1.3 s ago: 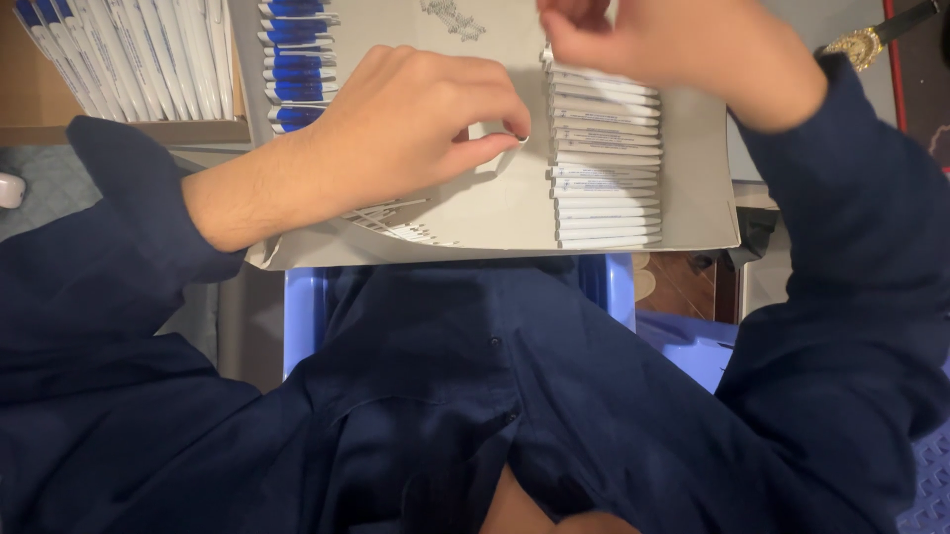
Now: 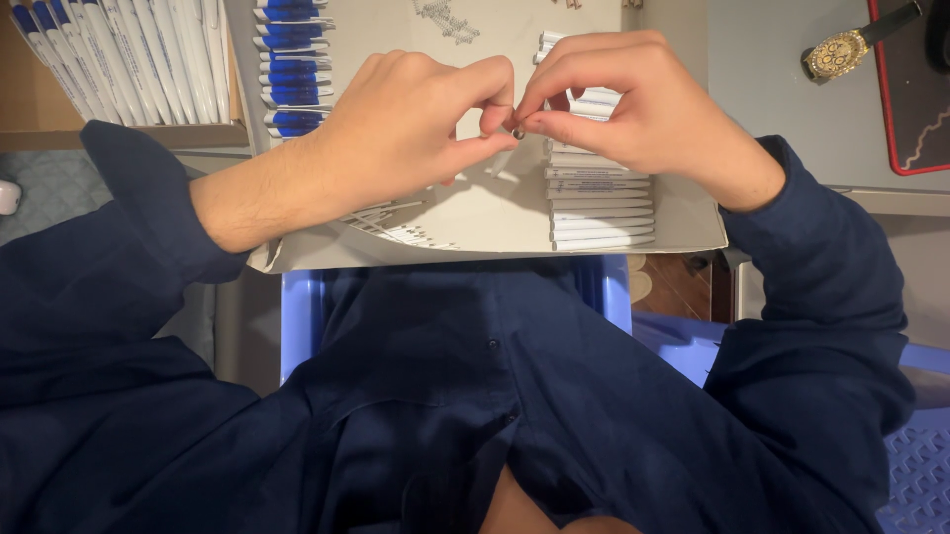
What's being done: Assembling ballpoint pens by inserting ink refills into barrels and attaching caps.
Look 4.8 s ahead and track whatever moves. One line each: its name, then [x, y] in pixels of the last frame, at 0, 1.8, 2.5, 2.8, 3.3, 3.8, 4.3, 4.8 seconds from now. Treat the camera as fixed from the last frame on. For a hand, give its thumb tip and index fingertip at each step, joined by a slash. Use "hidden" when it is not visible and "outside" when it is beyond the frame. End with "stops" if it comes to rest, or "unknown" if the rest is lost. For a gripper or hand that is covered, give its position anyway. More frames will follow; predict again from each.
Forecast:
white pen barrel: [514, 138] [504, 148] [507, 150] [511, 151] [537, 142] [570, 123] stops
blue pen cap with white clip: hidden hidden hidden hidden [369, 73] [448, 101] [468, 114] [474, 115]
small tan pen click insert: [514, 122] [516, 118] [522, 123] [527, 127] [538, 100] [499, 108] hidden hidden
left hand: [506, 137]/[481, 124] [301, 37]/[324, 41] [270, 88]/[274, 107] [272, 91]/[291, 106] [361, 92]/[359, 71] [466, 117]/[463, 101] [484, 135]/[482, 114] [500, 135]/[488, 119]
right hand: [524, 117]/[524, 121] [522, 120]/[515, 113] [521, 138]/[522, 123] [523, 148]/[514, 134] [537, 132]/[530, 141] [524, 130]/[523, 124] [523, 138]/[518, 134] [525, 134]/[519, 133]

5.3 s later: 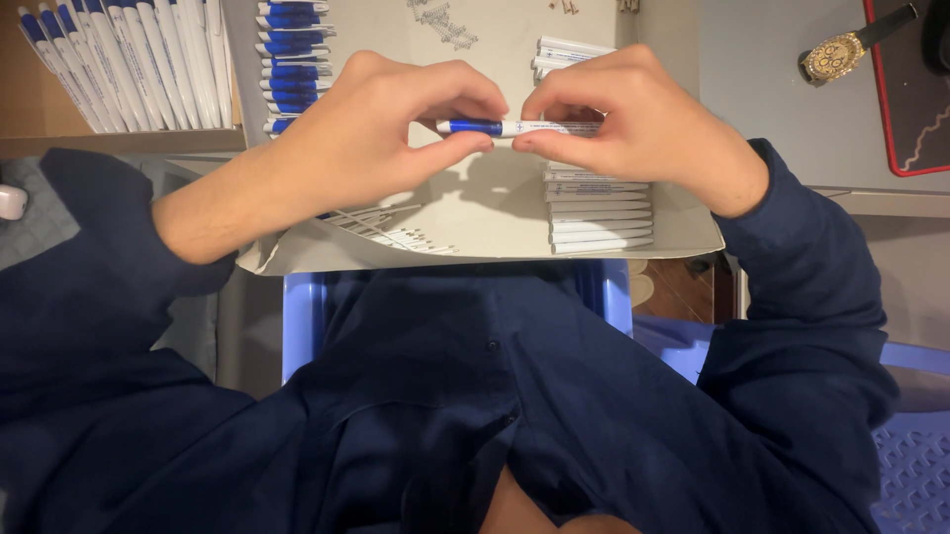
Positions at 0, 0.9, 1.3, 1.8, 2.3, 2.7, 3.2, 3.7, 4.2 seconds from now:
white pen barrel: [572, 129] [524, 128] [527, 131] [526, 125] [524, 127] [527, 131] stops
blue pen cap with white clip: [472, 128] [407, 127] [417, 130] [414, 124] [414, 128] stops
left hand: [487, 147]/[496, 119] [437, 129]/[446, 118] [441, 144]/[454, 125] [437, 135]/[440, 118] [438, 140]/[444, 124] [442, 140]/[451, 123] [448, 148]/[458, 129] stops
right hand: [517, 145]/[532, 134] [581, 140]/[577, 115] [579, 133]/[575, 139] [581, 125]/[575, 137] [582, 119]/[582, 145] [583, 121]/[586, 156] [589, 124]/[593, 168] [590, 121]/[602, 173] [595, 116]/[614, 180]

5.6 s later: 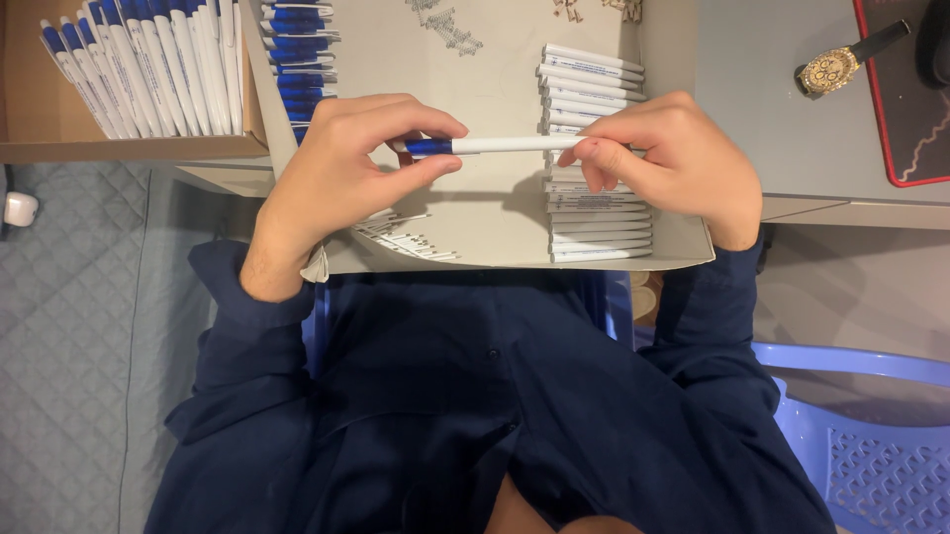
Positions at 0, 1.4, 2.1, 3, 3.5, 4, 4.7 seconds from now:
right hand: [578, 141]/[595, 187] [585, 138]/[608, 197] [571, 150]/[576, 164] [586, 141]/[591, 183] [572, 158]/[574, 168] stops

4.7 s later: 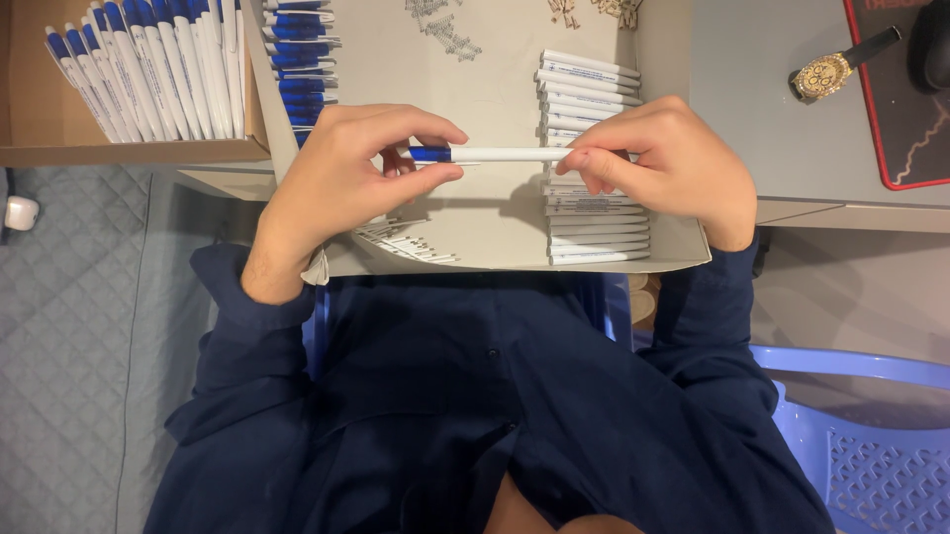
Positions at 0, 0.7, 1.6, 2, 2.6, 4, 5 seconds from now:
right hand: [571, 153]/[565, 175] [577, 146]/[586, 193] [567, 156]/[579, 180] [574, 151]/[563, 182] [578, 150]/[594, 199] [570, 157]/[573, 184] [566, 166]/[569, 173]

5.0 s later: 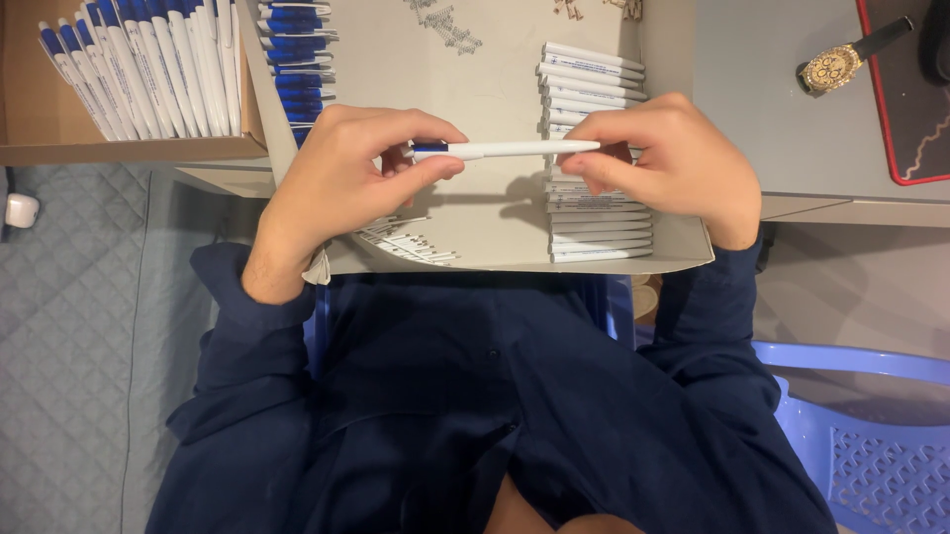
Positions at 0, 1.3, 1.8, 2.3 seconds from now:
left hand: [457, 162]/[463, 148] [457, 166]/[457, 147] outside/[120, 4] unknown
right hand: [567, 164]/[570, 171] [579, 148]/[594, 196] [599, 144]/[592, 166] [731, 344]/[748, 343]

